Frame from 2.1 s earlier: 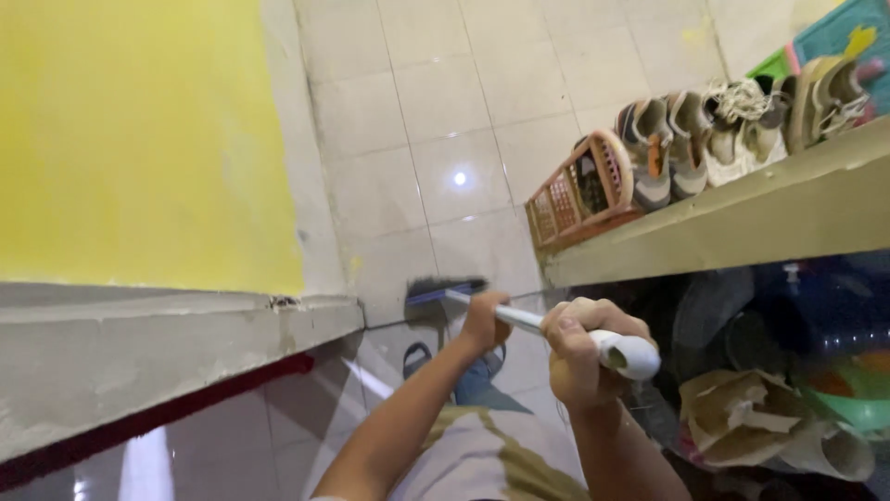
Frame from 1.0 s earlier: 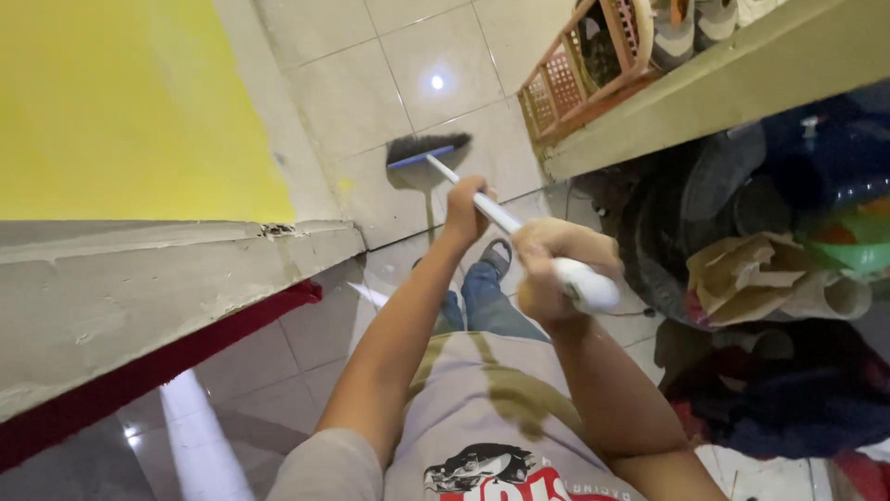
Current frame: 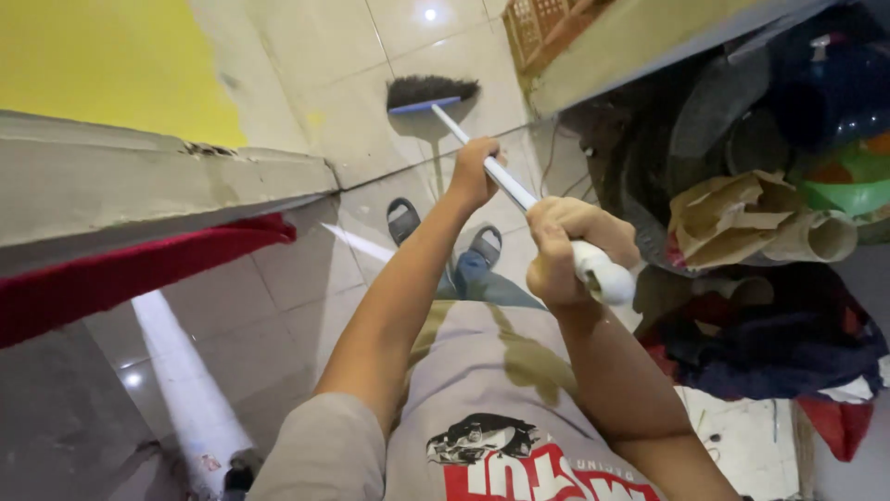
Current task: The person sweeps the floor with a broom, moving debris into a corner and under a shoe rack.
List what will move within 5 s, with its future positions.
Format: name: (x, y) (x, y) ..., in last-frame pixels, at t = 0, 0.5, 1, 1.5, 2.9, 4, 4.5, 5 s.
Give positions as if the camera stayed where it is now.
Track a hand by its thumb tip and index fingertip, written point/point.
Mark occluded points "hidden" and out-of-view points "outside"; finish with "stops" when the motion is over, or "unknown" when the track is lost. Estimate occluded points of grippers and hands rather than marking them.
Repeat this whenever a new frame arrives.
white-handled broom with blue head and black bristles: (491, 167) (563, 256) (530, 227) (515, 244) (501, 299) (549, 394) (535, 379) (512, 350)
left hand: (505, 160)/(497, 161) (567, 245)/(563, 244) (539, 227)/(530, 223) (538, 237)/(520, 237) (522, 280)/(511, 276) (547, 341)/(537, 343) (544, 339)/(531, 341) (519, 308)/(508, 309)
right hand: (555, 222)/(552, 231) (717, 362)/(719, 367) (650, 297)/(645, 313) (619, 350)/(637, 363) (569, 417)/(572, 425) outside outside (567, 491)/(568, 490)

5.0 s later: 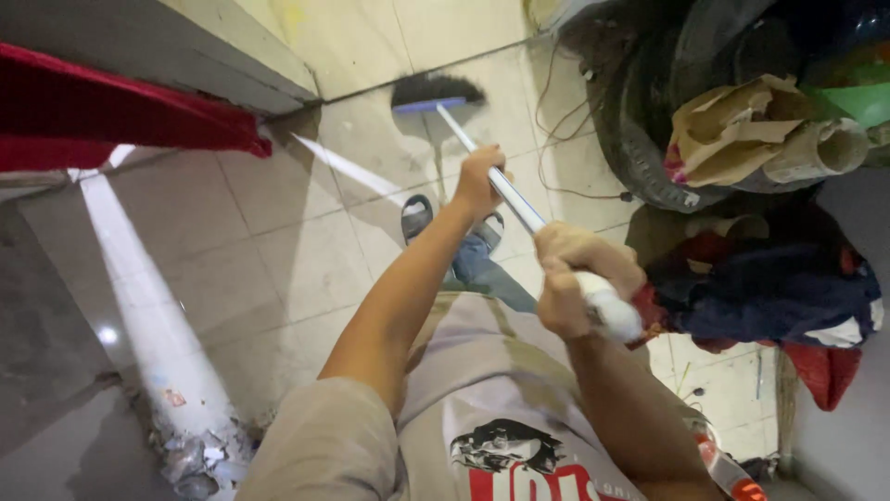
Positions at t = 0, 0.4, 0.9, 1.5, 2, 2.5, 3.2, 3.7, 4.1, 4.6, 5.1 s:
white-handled broom with blue head and black bristles: (496, 177) (528, 223) (501, 211) (437, 180) (441, 181) (482, 226) (536, 257) (529, 276) (517, 321) (499, 287) (530, 373)
left hand: (508, 175)/(495, 174) (540, 229)/(527, 222) (519, 216)/(504, 216) (465, 180)/(453, 181) (474, 175)/(462, 178) (502, 223)/(493, 223) (529, 232)/(525, 231) (525, 242)/(524, 241) (520, 294)/(521, 292) (506, 250)/(506, 249) (536, 345)/(535, 343)
right hand: (555, 258)/(556, 263) (600, 338)/(620, 352) (567, 292)/(579, 311) (463, 270)/(469, 282) (473, 288)/(483, 291) (579, 312)/(573, 324) (645, 361)/(642, 363) (637, 440)/(636, 435) (605, 425)/(600, 429) (578, 442)/(581, 444) outside

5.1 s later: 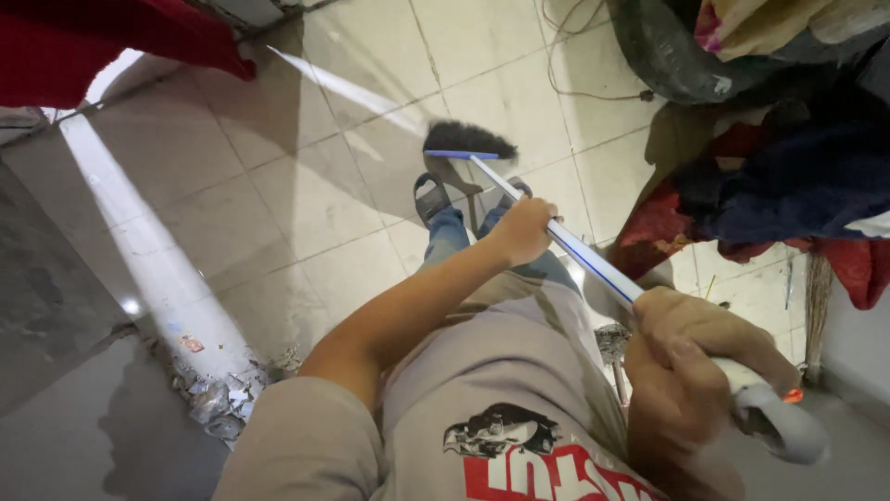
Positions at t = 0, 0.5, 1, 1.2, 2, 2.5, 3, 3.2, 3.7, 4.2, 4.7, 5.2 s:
white-handled broom with blue head and black bristles: (553, 230) (578, 129) (645, 228) (659, 176) (644, 248) (509, 209) (558, 307) (519, 249) (569, 337) (595, 341) (594, 404) (594, 306)
left hand: (555, 226)/(554, 225) (571, 119)/(560, 125) (627, 229)/(609, 235) (635, 179)/(623, 181) (621, 229)/(604, 237) (503, 178)/(497, 179) (566, 265)/(550, 272) (520, 213)/(514, 214) (561, 288)/(551, 292) (585, 282)/(575, 290) (594, 355)/(582, 359) (594, 269)/(584, 274)
right hand: (673, 331)/(681, 335) (653, 236)/(658, 233) (838, 366)/(854, 362) (863, 328)/(879, 328) (869, 411)/(875, 411) (590, 323)/(595, 328) outside (601, 393)/(600, 390) outside outside/(725, 500) outside (685, 434)/(683, 438)

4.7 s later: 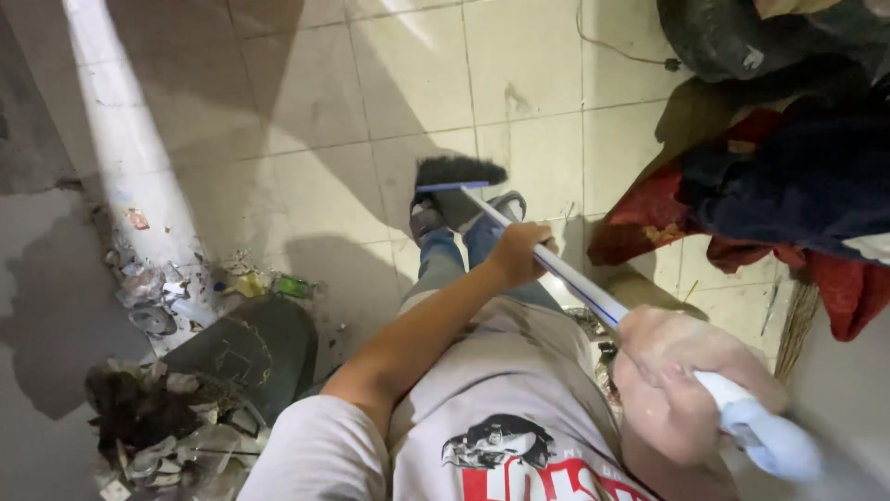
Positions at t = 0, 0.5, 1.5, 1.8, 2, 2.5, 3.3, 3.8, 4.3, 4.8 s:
white-handled broom with blue head and black bristles: (541, 255) (567, 136) (591, 192) (563, 314) (529, 328) (457, 306) (538, 391) (556, 472) (612, 394) (627, 469)
left hand: (556, 247)/(542, 249) (578, 145)/(566, 146) (578, 185)/(567, 186) (558, 304)/(549, 297) (539, 311)/(535, 307) (481, 261)/(476, 261) (542, 328)/(533, 329) (559, 431)/(555, 424) (607, 354)/(597, 350) (608, 436)/(602, 427)
right hand: (675, 372)/(684, 362) (642, 230)/(639, 241) (681, 300)/(685, 321) (674, 440)/(668, 456) outside (480, 457)/(482, 452) outside outside outside outside

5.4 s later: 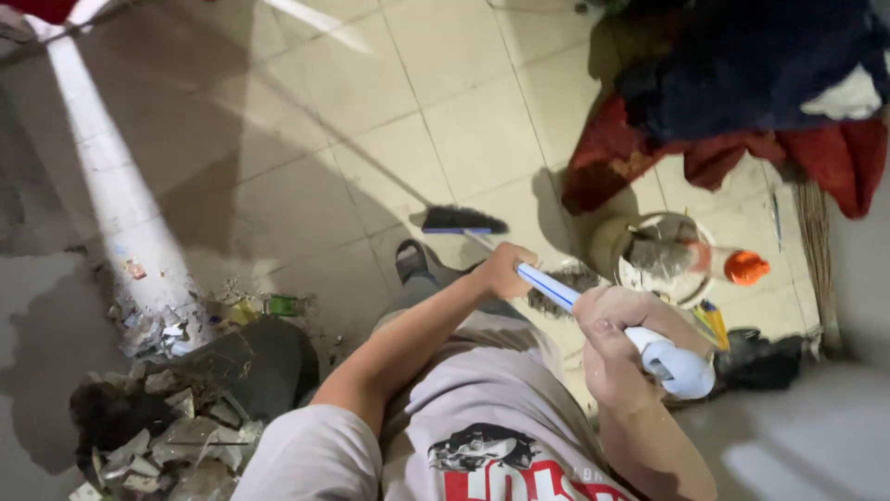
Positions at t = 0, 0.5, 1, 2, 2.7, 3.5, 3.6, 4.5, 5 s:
white-handled broom with blue head and black bristles: (526, 273) (455, 232) (362, 154) outside outside outside outside outside outside
left hand: (529, 277)/(521, 275) (486, 234)/(477, 234) (413, 173)/(414, 164) outside outside outside outside outside outside
right hand: (604, 318)/(606, 324) (461, 247)/(466, 255) (298, 153)/(300, 170) outside outside outside outside unknown

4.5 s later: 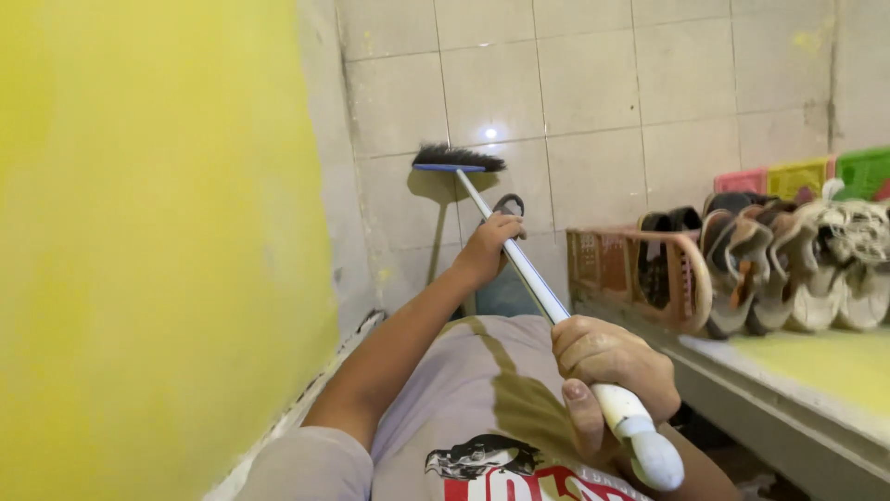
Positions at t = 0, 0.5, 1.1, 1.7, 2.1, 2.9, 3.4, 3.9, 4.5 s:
white-handled broom with blue head and black bristles: (512, 249) (576, 72) outside outside outside outside outside outside outside
left hand: (507, 246)/(521, 236) (545, 133)/(559, 117) (633, 20)/(651, 10) outside outside outside outside outside outside
right hand: (573, 369)/(578, 373) (695, 63)/(698, 68) outside outside outside outside outside outside outside

